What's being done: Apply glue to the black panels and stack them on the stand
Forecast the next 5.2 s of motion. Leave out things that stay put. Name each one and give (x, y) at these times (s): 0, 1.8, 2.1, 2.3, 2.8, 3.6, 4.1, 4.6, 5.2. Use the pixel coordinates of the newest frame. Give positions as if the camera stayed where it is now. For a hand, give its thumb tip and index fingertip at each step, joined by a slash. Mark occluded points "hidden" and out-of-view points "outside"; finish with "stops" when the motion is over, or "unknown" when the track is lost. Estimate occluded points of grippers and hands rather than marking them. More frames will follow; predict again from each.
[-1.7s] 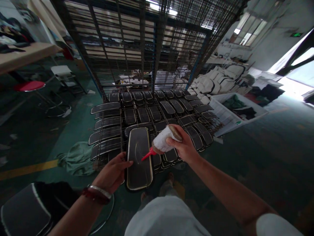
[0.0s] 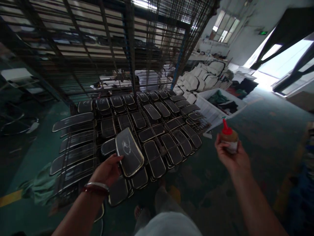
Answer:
glue bottle with red nozzle: (229, 140) hidden hidden hidden (168, 156) (92, 173) (80, 195) (84, 201) (109, 183)
black panel with white edging: (129, 152) (138, 117) stops
left hand: (126, 159)/(124, 153) (107, 153)/(105, 154) unknown

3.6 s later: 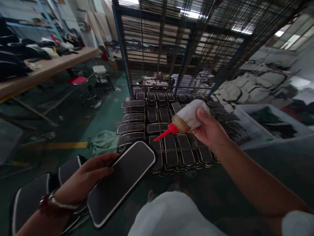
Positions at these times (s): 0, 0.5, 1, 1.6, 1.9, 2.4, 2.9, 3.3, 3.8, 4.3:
glue bottle with red nozzle: (189, 117) (191, 121) (193, 124) (197, 125) (196, 123) (190, 133) (184, 150) (181, 158) (192, 147) (190, 153)
black panel with white edging: (122, 182) (132, 185) (135, 182) (135, 173) (138, 170) (141, 169) (142, 165) (137, 159) (136, 148) (139, 146)
left hand: (116, 171)/(120, 159) (132, 169)/(137, 160) (136, 167)/(138, 156) (133, 162)/(131, 150) (136, 162)/(133, 149) (139, 158)/(138, 147) (138, 155)/(137, 146) (131, 151)/(130, 144) (128, 154)/(124, 144) (132, 154)/(128, 144)
right hand: (197, 109)/(192, 109) (198, 117)/(193, 108) (198, 121)/(195, 113) (204, 120)/(200, 115) (203, 117)/(201, 118) (196, 128)/(194, 125) (188, 147)/(187, 137) (188, 157)/(185, 143) (197, 146)/(199, 137) (197, 153)/(198, 140)

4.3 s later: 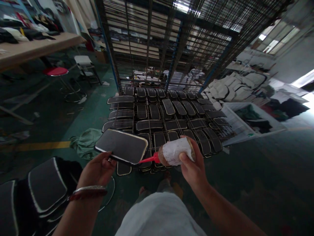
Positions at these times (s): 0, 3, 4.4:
glue bottle with red nozzle: (175, 152) (194, 118) hidden
black panel with white edging: (122, 146) (130, 165) (135, 158)
left hand: (114, 155)/(108, 145) (116, 173)/(124, 157) (129, 165)/(132, 154)
right hand: (181, 152)/(184, 138) (199, 116)/(197, 105) unknown

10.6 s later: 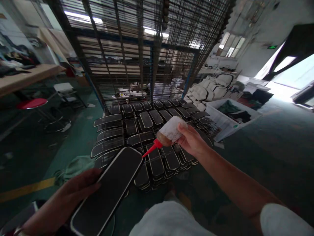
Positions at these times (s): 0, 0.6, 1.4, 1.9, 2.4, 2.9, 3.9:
glue bottle with red nozzle: (170, 132) (163, 131) (166, 135) (169, 132) (168, 139) (162, 153) (162, 161)
black panel with white edging: (108, 191) (105, 212) (103, 203) (108, 193) (112, 193) (116, 190) (112, 174)
left hand: (101, 184)/(102, 177) (98, 200)/(106, 185) (96, 188)/(101, 179) (101, 188)/(103, 178) (107, 185)/(106, 171) (110, 181)/(108, 170) (103, 177)/(101, 171)
right hand: (178, 124)/(173, 126) (165, 125)/(165, 124) (170, 130)/(168, 127) (174, 127)/(173, 126) (173, 133)/(172, 132) (166, 148)/(165, 143) (167, 161)/(167, 146)

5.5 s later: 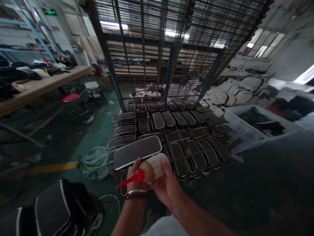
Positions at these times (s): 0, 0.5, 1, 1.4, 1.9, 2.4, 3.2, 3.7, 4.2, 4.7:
glue bottle with red nozzle: (154, 168) (169, 167) (166, 162) (166, 167) (175, 127) (172, 137) (178, 141) (172, 159) (170, 173) (166, 154)
black panel with white edging: hidden (139, 167) (143, 161) (127, 149) (124, 187) (121, 192) (129, 179) (128, 177) (125, 171) (132, 167)
right hand: (163, 159)/(155, 159) (176, 154)/(166, 155) (172, 150)/(166, 155) (173, 156)/(168, 157) (179, 122)/(178, 118) (175, 136)/(171, 122) (183, 136)/(183, 132) (176, 158)/(176, 145) (174, 179)/(175, 151) (172, 148)/(170, 148)

